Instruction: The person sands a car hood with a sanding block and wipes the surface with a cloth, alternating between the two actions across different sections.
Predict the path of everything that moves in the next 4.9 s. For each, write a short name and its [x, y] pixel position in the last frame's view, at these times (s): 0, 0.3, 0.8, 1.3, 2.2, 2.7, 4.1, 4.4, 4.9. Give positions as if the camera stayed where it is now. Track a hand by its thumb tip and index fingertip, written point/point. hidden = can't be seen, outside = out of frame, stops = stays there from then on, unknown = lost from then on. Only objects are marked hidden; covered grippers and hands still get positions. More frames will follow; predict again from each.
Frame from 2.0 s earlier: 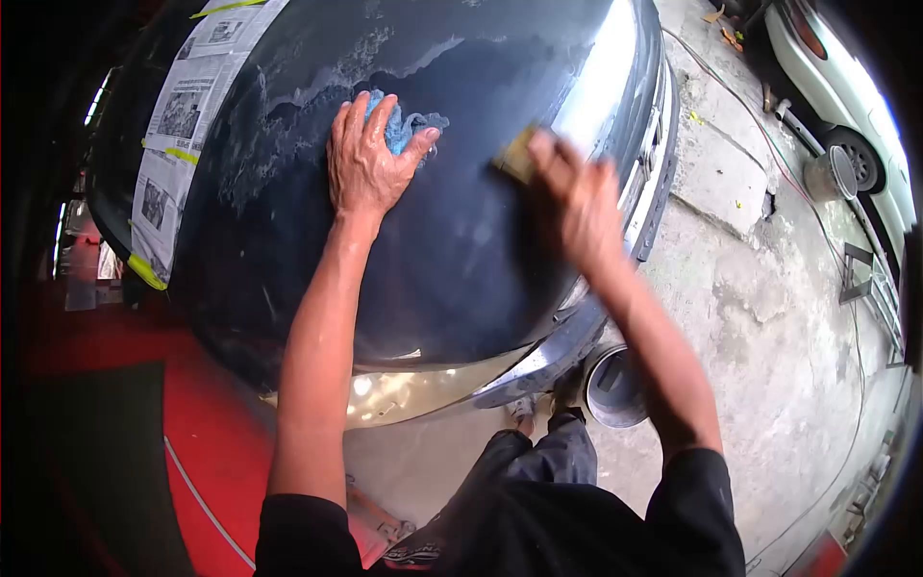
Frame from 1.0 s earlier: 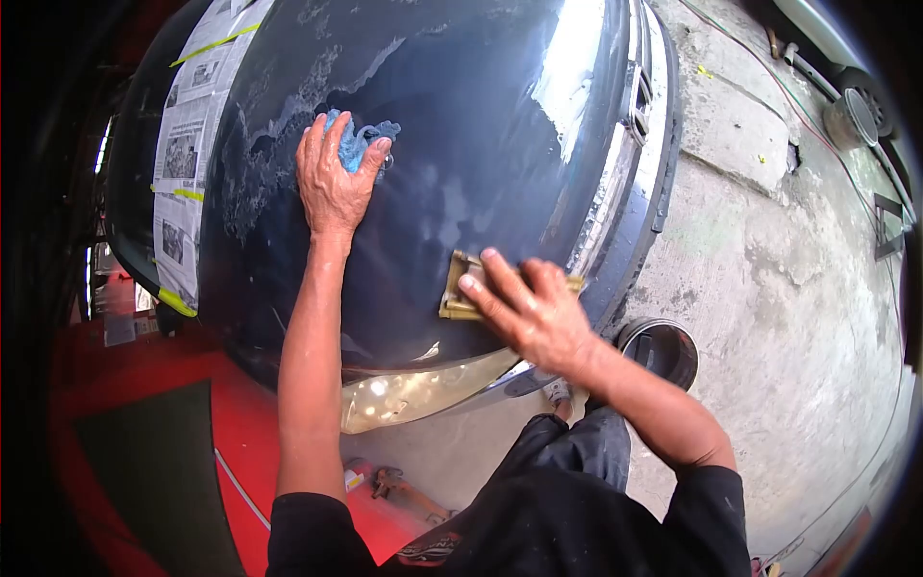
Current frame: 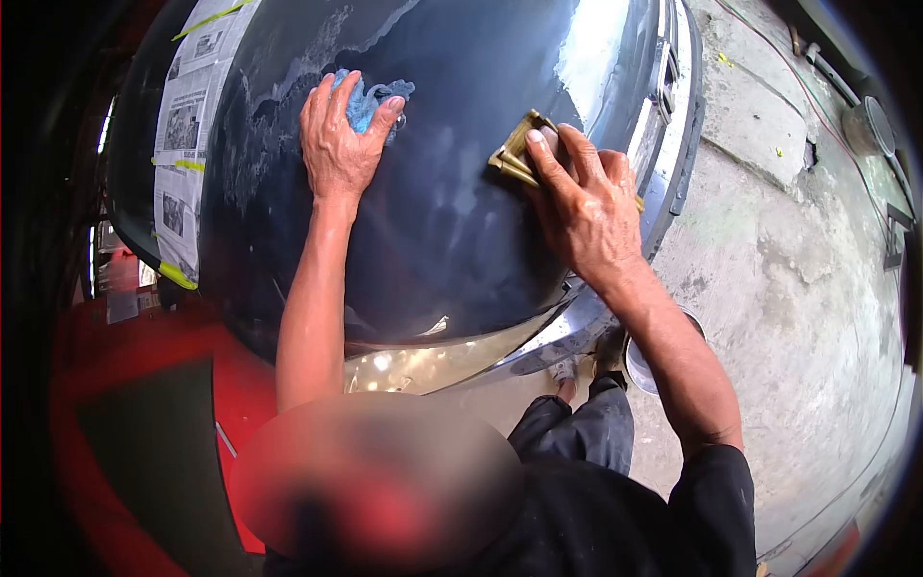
yellow sanding block: [528, 151] [520, 165] [533, 129] [465, 305] [476, 265] [477, 274] [526, 162] [520, 149] [577, 68]
right hand: [554, 198]/[532, 139] [559, 201]/[532, 143] [551, 171]/[539, 119] [490, 322]/[470, 295] [500, 281]/[478, 251] [498, 297]/[491, 265] [542, 194]/[535, 150] [544, 178]/[532, 133] [584, 100]/[585, 54]

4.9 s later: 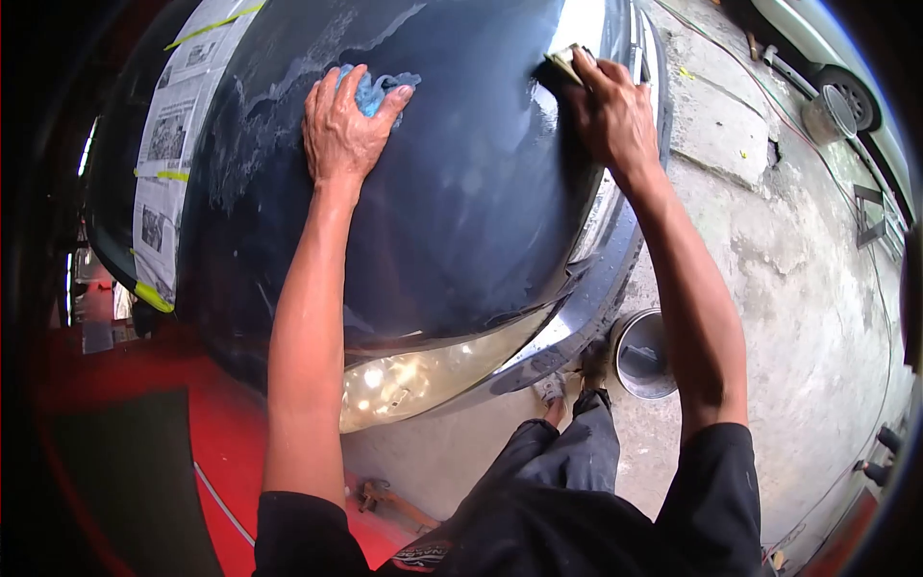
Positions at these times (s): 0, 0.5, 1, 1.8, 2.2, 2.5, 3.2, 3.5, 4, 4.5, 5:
yellow sanding block: [568, 63] [545, 57] [573, 32] [602, 249] [542, 167] [523, 179] [566, 45] [532, 129] [519, 78] [482, 41] [534, 4]
blue cloth: [376, 92] [373, 95] [373, 94] [503, 292] [449, 66] [456, 56] [457, 52] [454, 50] [437, 46] [424, 43] [429, 44]
left hand: [407, 92]/[358, 68] [408, 94]/[358, 70] [405, 94]/[360, 68] [518, 318]/[544, 289] [462, 73]/[451, 44] [482, 66]/[456, 33] [481, 62]/[456, 32] [471, 58]/[454, 29] [447, 52]/[431, 25] [428, 43]/[412, 19] [441, 49]/[418, 24]
right hand: [575, 91]/[575, 51] [551, 85]/[551, 45] [575, 65]/[578, 30] [600, 285]/[621, 234] [562, 197]/[560, 140] [556, 212]/[544, 156] [588, 68]/[581, 27] [574, 157]/[536, 102] [555, 105]/[523, 60] [514, 56]/[491, 27] [555, 21]/outside

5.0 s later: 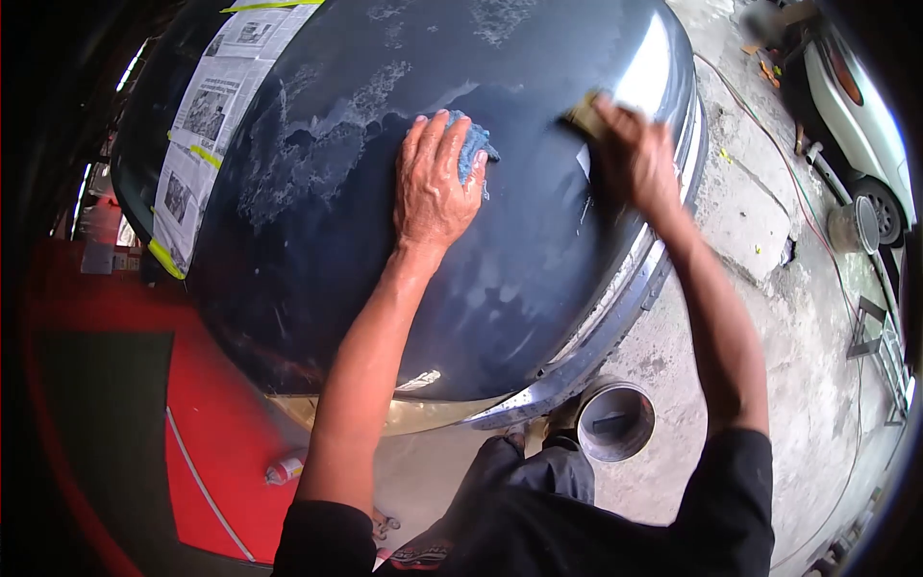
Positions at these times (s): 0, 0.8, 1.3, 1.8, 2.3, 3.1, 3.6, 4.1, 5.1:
yellow sanding block: [586, 115] [547, 272] [503, 353] [504, 354] [518, 330] [549, 249] [536, 251] [497, 313] [473, 332]
left hand: [480, 154]/[464, 119] [486, 155]/[465, 121] [512, 176]/[469, 123] [513, 176]/[469, 124] [513, 174]/[468, 122] [507, 174]/[465, 124] [499, 163]/[468, 122] [484, 152]/[465, 126] [492, 159]/[469, 122]
right hand: [600, 139]/[595, 101] [550, 303]/[560, 258] [517, 368]/[515, 339] [517, 375]/[518, 349] [526, 351]/[537, 320] [546, 281]/[562, 247] [547, 278]/[554, 243] [505, 337]/[508, 300] [507, 348]/[481, 312]

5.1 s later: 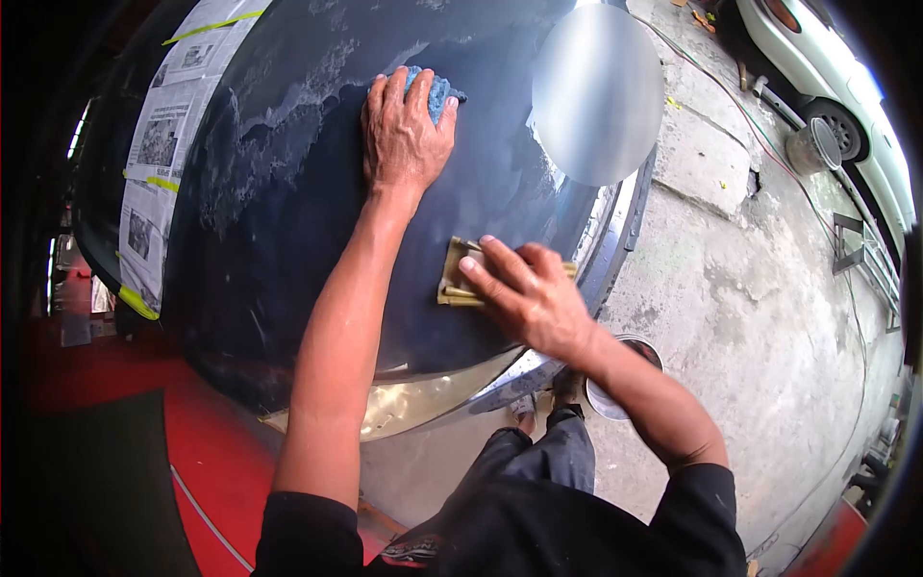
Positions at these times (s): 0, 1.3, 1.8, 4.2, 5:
yellow sanding block: [466, 276] [473, 354] [460, 285] [528, 277] [438, 347]
blue cloth: [434, 95] [439, 104] hidden hidden [272, 286]
left hand: [454, 101]/[425, 71] [449, 98]/[426, 72] [451, 103]/[428, 75] [470, 134]/[454, 98] [282, 291]/[276, 266]
right hand: [504, 288]/[470, 248] [489, 364]/[477, 342] [475, 307]/[461, 275] [540, 308]/[554, 271] [445, 374]/[444, 345]

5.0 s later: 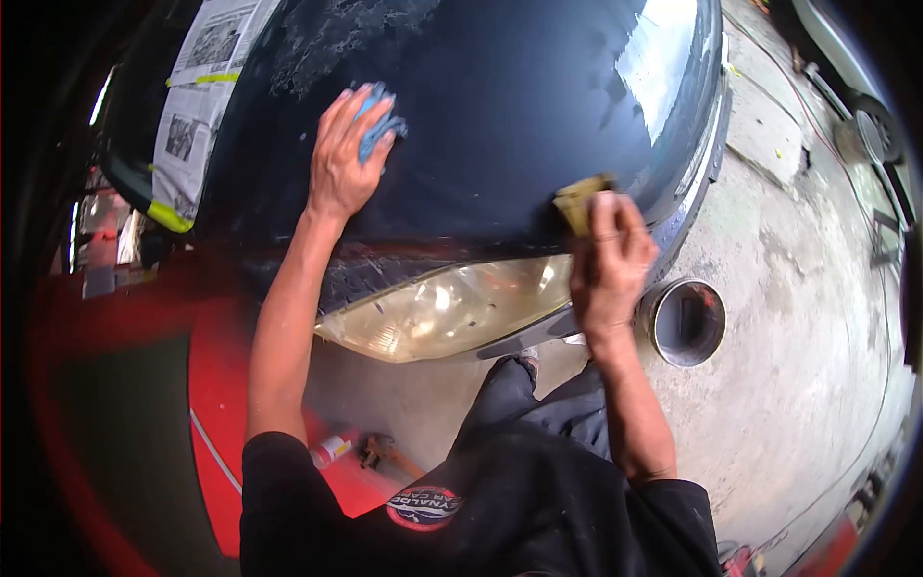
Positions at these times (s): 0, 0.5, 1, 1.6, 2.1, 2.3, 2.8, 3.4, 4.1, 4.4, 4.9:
yellow sanding block: [583, 203] [607, 191] [482, 221] [603, 162] [603, 192] [636, 180] [670, 177] [529, 226] [514, 213] [595, 101] [516, 138]
blue cloth: [376, 124] [389, 96] stops
left hand: [388, 132]/[389, 100] [399, 102]/[398, 73] stops
right hand: [581, 242]/[597, 194] [588, 222]/[613, 182] [532, 248]/[535, 199] [580, 202]/[610, 163] [585, 225]/[620, 190] [621, 207]/[660, 180] [638, 207]/[675, 180] [550, 250]/[564, 209] [545, 227]/[553, 184] [595, 147]/[603, 101] [555, 180]/[544, 121]

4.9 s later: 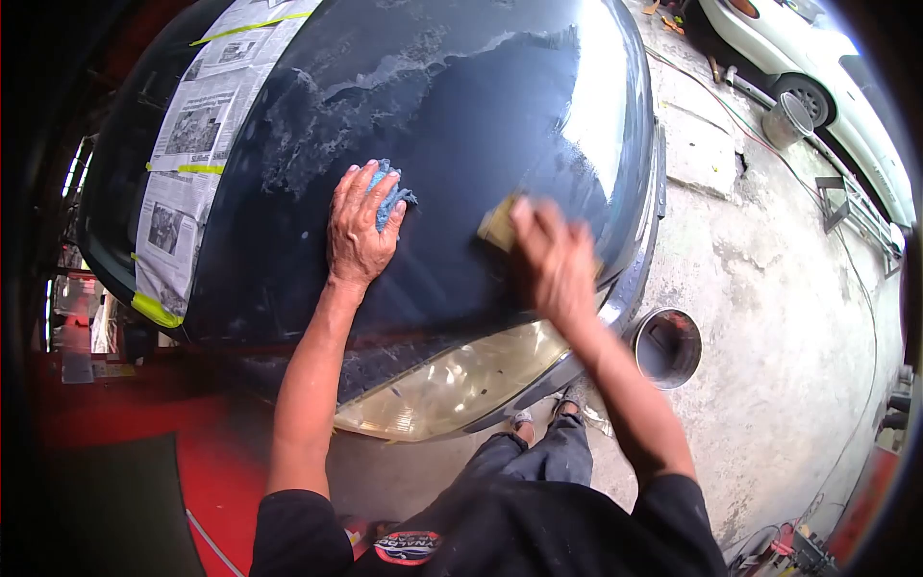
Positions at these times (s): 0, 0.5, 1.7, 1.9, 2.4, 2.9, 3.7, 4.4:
yellow sanding block: [503, 224] [507, 282] [601, 234] [593, 247] [541, 278] [625, 214] [623, 217] [659, 286]
blue cloth: [389, 193] [388, 196] [391, 198] [391, 198] [392, 197] [389, 196] [392, 195] [605, 261]
left hand: [397, 201]/[395, 174] [401, 201]/[397, 174] [401, 202]/[397, 176] [401, 201]/[398, 175] [401, 201]/[395, 175] [401, 202]/[397, 175] [406, 201]/[393, 170] [605, 302]/[617, 279]
right hand: [539, 254]/[525, 206] [536, 295]/[537, 256] [598, 258]/[621, 227] [585, 274]/[609, 242] [566, 291]/[582, 255] [608, 242]/[633, 216] [612, 242]/[635, 215] [659, 274]/[669, 255]

